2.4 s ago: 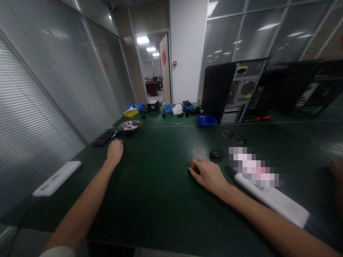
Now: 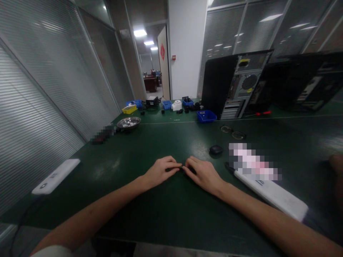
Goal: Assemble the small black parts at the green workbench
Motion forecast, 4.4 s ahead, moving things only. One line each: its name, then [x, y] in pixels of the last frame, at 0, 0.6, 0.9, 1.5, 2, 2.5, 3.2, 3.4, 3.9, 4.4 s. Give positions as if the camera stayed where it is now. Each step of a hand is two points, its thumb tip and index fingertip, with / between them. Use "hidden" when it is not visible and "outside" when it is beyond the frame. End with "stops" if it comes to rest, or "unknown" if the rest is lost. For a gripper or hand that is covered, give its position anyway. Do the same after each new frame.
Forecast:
small black-handled screwdriver: [187, 168] [193, 166] [193, 166] [193, 166] [193, 166] [193, 165] [193, 166] [193, 165] [193, 165] [189, 169]
small black plastic part: [179, 168] [177, 168] [180, 169] [118, 141] hidden hidden hidden hidden hidden hidden
small black plastic part: hidden hidden hidden hidden hidden hidden [119, 142] [119, 141] [169, 154] [178, 168]
left hand: [178, 171]/[184, 167] [177, 171]/[184, 163] [179, 171]/[186, 167] [119, 142]/[119, 140] [118, 142]/[121, 140] [119, 142]/[121, 141] [119, 143]/[119, 143] [120, 143]/[119, 143] [165, 156]/[166, 155] [178, 170]/[181, 166]
right hand: [186, 169]/[187, 170] [191, 165]/[195, 167] [190, 165]/[194, 167] [191, 165]/[194, 167] [191, 165]/[195, 167] [191, 165]/[195, 167] [191, 165]/[194, 167] [191, 166]/[194, 167] [190, 166]/[194, 167] [186, 168]/[189, 170]

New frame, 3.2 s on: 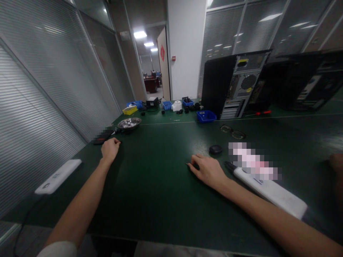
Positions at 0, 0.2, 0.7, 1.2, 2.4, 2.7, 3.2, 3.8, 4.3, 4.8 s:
small black plastic part: [120, 142] [120, 142] [169, 154] [178, 167] [177, 168] [179, 170] [126, 142] hidden hidden hidden
left hand: [120, 143]/[119, 143] [121, 143]/[120, 144] [165, 155]/[166, 155] [177, 169]/[181, 166] [178, 172]/[184, 165] [178, 171]/[184, 169] [126, 142]/[127, 140] [126, 143]/[128, 142] [125, 142]/[126, 141] [121, 142]/[124, 139]

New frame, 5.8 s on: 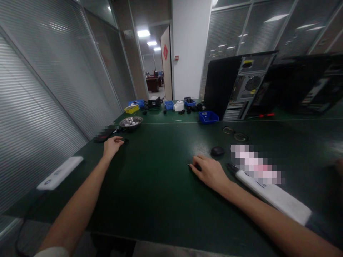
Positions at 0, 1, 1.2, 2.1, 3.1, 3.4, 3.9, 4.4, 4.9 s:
small black-handled screwdriver: [194, 166] [194, 166] [194, 166] [194, 166] [190, 168] [190, 170] [189, 171] [188, 169] [192, 167]
small black plastic part: hidden hidden hidden [124, 141] [181, 171] [180, 170] stops
left hand: [124, 142]/[122, 139] [123, 142]/[122, 140] [124, 142]/[123, 140] [125, 141]/[125, 141] [181, 174]/[181, 172] [180, 172]/[183, 168] [180, 170]/[183, 169] [179, 171]/[185, 168] [179, 170]/[187, 163]
right hand: [192, 165]/[195, 167] [193, 166]/[195, 167] [193, 166]/[195, 167] [193, 165]/[195, 167] [189, 168]/[191, 170] [188, 170]/[190, 171] [187, 171]/[190, 172] [185, 169]/[187, 170] [190, 167]/[193, 169]

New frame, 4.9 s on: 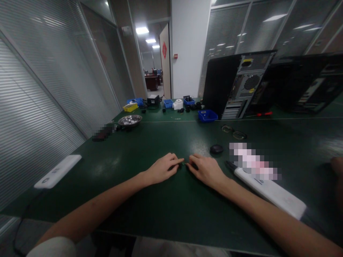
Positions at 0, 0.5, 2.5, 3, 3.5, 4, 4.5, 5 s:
small black plastic part: hidden hidden hidden hidden [122, 139] [172, 159] [177, 168] [178, 167]
left hand: [179, 168]/[187, 161] [176, 163]/[182, 160] [121, 139]/[123, 137] [121, 139]/[121, 138] [123, 141]/[122, 140] [168, 160]/[168, 159] [175, 169]/[178, 166] [176, 169]/[182, 165]

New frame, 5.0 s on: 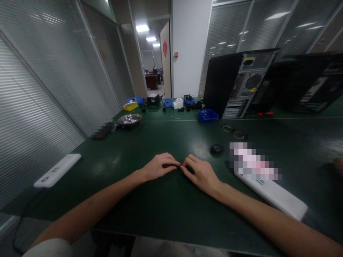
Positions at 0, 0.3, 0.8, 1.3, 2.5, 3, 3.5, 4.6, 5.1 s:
small black-handled screwdriver: [186, 168] [188, 166] [194, 165] [192, 166] [192, 167] [192, 166] [192, 166] [188, 169] [187, 170]
small black plastic part: [178, 167] [178, 167] [180, 165] [132, 139] hidden hidden hidden hidden hidden
small black plastic part: hidden hidden hidden hidden hidden [123, 139] [168, 152] [179, 168] [179, 168]
left hand: [176, 169]/[182, 165] [176, 170]/[185, 165] [179, 168]/[187, 166] [134, 139]/[137, 138] [122, 138]/[123, 139] [122, 139]/[122, 139] [166, 155]/[166, 154] [178, 171]/[183, 169] [177, 171]/[183, 169]
right hand: [184, 168]/[184, 169] [187, 166]/[188, 168] [194, 164]/[196, 166] [192, 166]/[193, 167] [192, 166]/[194, 168] [191, 166]/[194, 168] [191, 166]/[193, 167] [185, 169]/[187, 170] [184, 170]/[186, 170]

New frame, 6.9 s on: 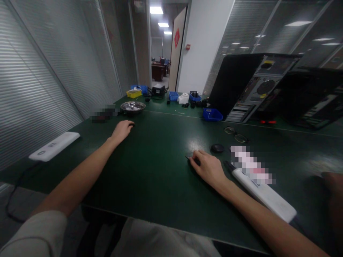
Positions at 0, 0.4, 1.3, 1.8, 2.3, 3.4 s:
small black plastic part: [132, 126] [122, 122] hidden hidden hidden hidden
small black plastic part: hidden hidden hidden hidden [122, 125] [178, 160]
left hand: [133, 127]/[135, 125] [122, 123]/[123, 121] [122, 125]/[125, 123] [123, 124]/[124, 124] [122, 124]/[122, 125] [177, 162]/[182, 159]
right hand: [191, 159]/[194, 161] [192, 158]/[195, 161] [191, 159]/[194, 161] [191, 159]/[194, 161] [191, 159]/[194, 161] [186, 161]/[188, 164]

